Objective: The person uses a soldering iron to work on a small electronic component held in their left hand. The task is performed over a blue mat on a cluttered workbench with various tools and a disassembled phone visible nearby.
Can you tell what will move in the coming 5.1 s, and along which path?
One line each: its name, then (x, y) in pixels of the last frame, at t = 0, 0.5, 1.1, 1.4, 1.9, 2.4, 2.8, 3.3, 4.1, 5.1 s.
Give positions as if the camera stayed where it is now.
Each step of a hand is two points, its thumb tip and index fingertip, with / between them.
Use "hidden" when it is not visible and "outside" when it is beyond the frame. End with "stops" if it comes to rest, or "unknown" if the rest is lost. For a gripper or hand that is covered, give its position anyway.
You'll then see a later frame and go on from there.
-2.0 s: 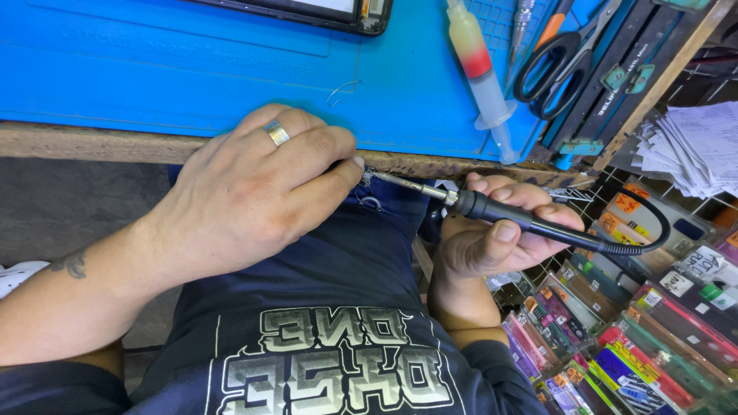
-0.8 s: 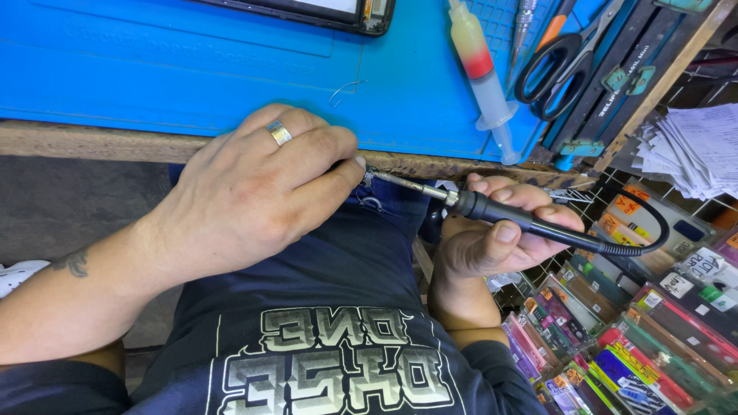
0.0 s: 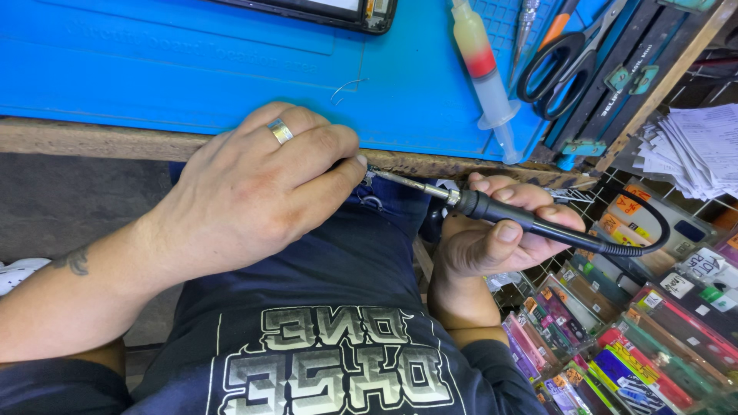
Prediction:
black soldering iron: (495, 210) (494, 209) (496, 208) (496, 209) (496, 208) (496, 209) (497, 210) (496, 211) (497, 209) (521, 206)
right hand: (508, 223)/(550, 212) (509, 222)/(550, 211) (509, 221)/(552, 211) (510, 221)/(551, 210) (509, 222)/(552, 211) (509, 221)/(551, 212) (509, 224)/(551, 211) (510, 224)/(548, 213) (510, 222)/(553, 209) (537, 219)/(567, 207)

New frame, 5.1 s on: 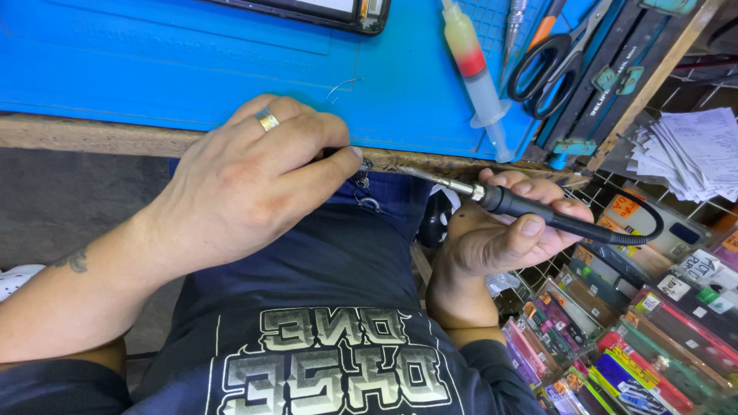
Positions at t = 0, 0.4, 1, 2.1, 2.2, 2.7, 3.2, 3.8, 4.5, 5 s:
black soldering iron: (515, 205) (508, 198) (491, 177) (488, 176) (487, 176) (501, 177) (504, 198) (490, 200) stops
left hand: (332, 186)/(351, 156) (333, 172)/(351, 147) (334, 170)/(354, 139) (342, 163)/(354, 133) (342, 163)/(354, 133) (341, 164)/(353, 135) (339, 177)/(356, 145) (339, 178)/(356, 144) (338, 179)/(354, 147) (335, 179)/(351, 149)
right hand: (530, 218)/(560, 206) (512, 209)/(556, 204) (486, 189)/(544, 191) (480, 188)/(536, 193) (479, 187)/(536, 192) (491, 192)/(546, 192) (520, 211)/(554, 199) (500, 213)/(543, 202) stops

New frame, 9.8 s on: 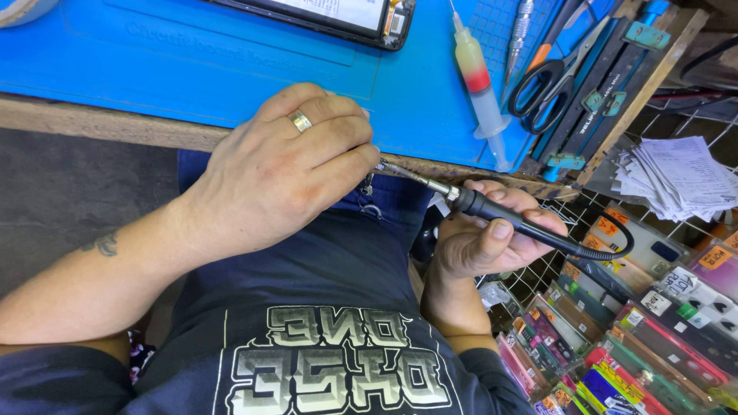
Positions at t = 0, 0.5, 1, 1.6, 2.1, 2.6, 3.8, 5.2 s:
black soldering iron: (491, 209) (492, 211) (491, 211) (491, 212) (500, 209) (500, 200) (481, 196) (502, 200)
right hand: (503, 220)/(537, 216) (502, 222)/(537, 217) (502, 222)/(536, 218) (503, 222)/(537, 218) (513, 220)/(541, 213) (506, 215)/(547, 209) (480, 207)/(525, 207) (506, 210)/(543, 206)

